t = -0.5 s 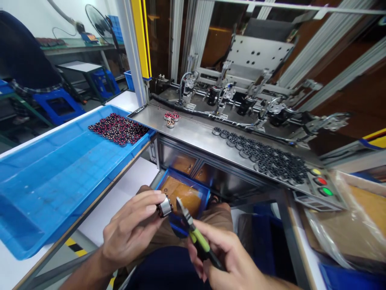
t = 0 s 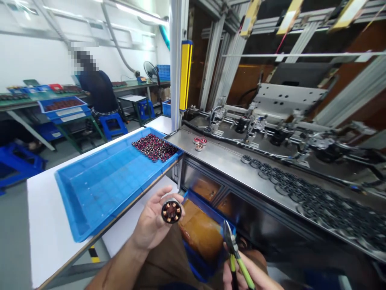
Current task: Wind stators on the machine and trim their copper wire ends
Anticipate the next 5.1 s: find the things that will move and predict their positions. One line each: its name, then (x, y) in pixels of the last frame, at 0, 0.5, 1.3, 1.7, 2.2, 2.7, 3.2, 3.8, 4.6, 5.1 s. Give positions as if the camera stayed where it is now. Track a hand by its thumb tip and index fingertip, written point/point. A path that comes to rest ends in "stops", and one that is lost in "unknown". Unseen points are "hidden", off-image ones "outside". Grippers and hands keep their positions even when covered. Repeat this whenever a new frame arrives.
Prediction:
copper-wound stator: (171, 212) (170, 209) (150, 206) (135, 168) (159, 161) hidden hidden hidden hidden hidden
copper-wound stator: (198, 147) (198, 147) (198, 147) (198, 147) (198, 147) (198, 147) (200, 147) (218, 213) (214, 209) (219, 227)
left hand: (163, 216)/(170, 188) (164, 222)/(163, 187) (151, 218)/(140, 189) (141, 169)/(136, 163) (159, 164)/(161, 158) (187, 144)/(187, 141) (206, 149)/(203, 137) (207, 218)/(206, 205) (213, 216)/(208, 187) (222, 241)/(213, 195)

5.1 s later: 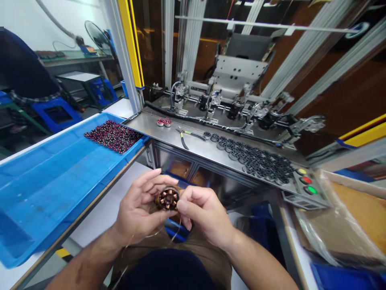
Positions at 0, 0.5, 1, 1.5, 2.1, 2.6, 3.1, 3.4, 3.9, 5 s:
copper-wound stator: (168, 199) (168, 196) (165, 193) (168, 204) (166, 198) (164, 197) (163, 201) (157, 201) (160, 201) (171, 204)
left hand: (173, 210)/(159, 170) (165, 208)/(155, 176) (167, 207)/(170, 182) (170, 212)/(167, 188) (171, 207)/(169, 188) (170, 206)/(168, 186) (166, 211)/(165, 189) (164, 211)/(163, 187) (165, 210)/(165, 187) (179, 220)/(174, 190)
right hand: (177, 202)/(183, 211) (179, 220)/(187, 206) (184, 196)/(186, 205) (174, 210)/(180, 203) (180, 198)/(182, 195) (183, 192)/(183, 191) (177, 193)/(180, 204) (174, 205)/(173, 197) (175, 212)/(172, 210) (188, 214)/(183, 208)

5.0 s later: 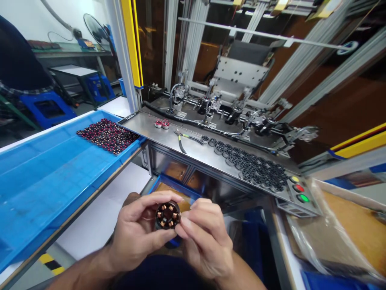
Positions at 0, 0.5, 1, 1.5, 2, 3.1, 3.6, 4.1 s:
copper-wound stator: (168, 215) (166, 206) (169, 201) (168, 212) (170, 212) (172, 213) (167, 209) (170, 204)
left hand: (175, 232)/(171, 201) (170, 230)/(167, 187) (149, 218)/(168, 196) (156, 214)/(174, 211) (167, 225)/(163, 202) (166, 212)/(173, 202) (160, 223)/(163, 202) (168, 213)/(182, 209)
right hand: (186, 227)/(180, 222) (181, 209)/(177, 214) (184, 204)/(180, 210) (182, 210)/(178, 214) (180, 202)/(180, 216) (179, 235)/(185, 197) (180, 211)/(177, 214) (186, 207)/(182, 211)

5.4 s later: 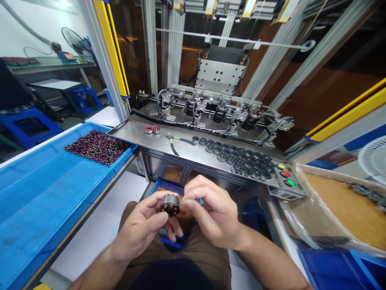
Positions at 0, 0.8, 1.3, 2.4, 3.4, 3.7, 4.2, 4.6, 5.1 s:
green-handled wire cutters: (175, 141) (175, 141) (175, 141) (175, 141) (172, 142) (173, 142) (183, 216) (177, 227) (178, 227)
copper-wound stator: (170, 205) (162, 197) (171, 216) (167, 212) (136, 196) (132, 198) (145, 195) (154, 200) (155, 199)
left hand: (168, 215)/(177, 203) (162, 212)/(158, 193) (166, 234)/(165, 200) (166, 223)/(170, 202) (135, 198)/(136, 186) (128, 199)/(129, 190) (146, 199)/(146, 182) (158, 206)/(156, 186) (159, 206)/(157, 187)
right hand: (187, 201)/(184, 208) (170, 212)/(173, 220) (185, 218)/(163, 215) (190, 206)/(190, 213) (169, 150)/(177, 138) (172, 145)/(175, 141) (179, 234)/(178, 204) (179, 245)/(169, 210) (180, 242)/(169, 212)

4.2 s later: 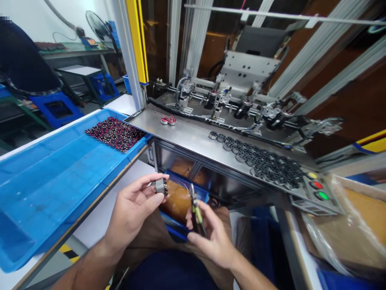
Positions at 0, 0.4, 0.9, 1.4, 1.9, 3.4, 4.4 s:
green-handled wire cutters: (197, 214) (197, 227) (196, 224) (194, 228) (192, 225) (216, 231) (200, 232)
copper-wound stator: (161, 188) (171, 195) (172, 194) (168, 196) (169, 198) (168, 201) (171, 203)
left hand: (162, 192)/(163, 175) (174, 202)/(174, 181) (175, 201)/(175, 182) (165, 201)/(168, 191) (167, 204)/(172, 195) (164, 205)/(169, 198) (160, 210)/(168, 198)
right hand: (191, 231)/(192, 201) (191, 244)/(185, 208) (192, 240)/(184, 209) (193, 243)/(184, 208) (191, 241)/(182, 207) (213, 255)/(205, 215) (208, 273)/(189, 218)

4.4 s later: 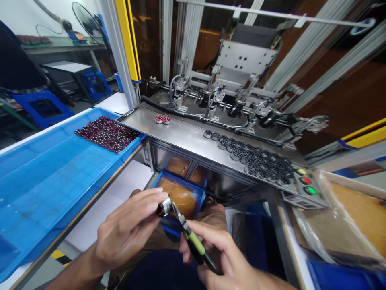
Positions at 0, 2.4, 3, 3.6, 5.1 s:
green-handled wire cutters: (193, 238) (205, 150) (189, 130) (190, 132) (186, 132)
copper-wound stator: (165, 206) (48, 211) (121, 151) (124, 150) hidden
left hand: (154, 212)/(161, 202) (47, 214)/(30, 198) (121, 155)/(124, 146) (117, 155)/(109, 142) (88, 115)/(86, 114)
right hand: (204, 274)/(183, 221) (203, 162)/(201, 144) (185, 135)/(192, 129) (187, 135)/(192, 130) (187, 134)/(188, 132)

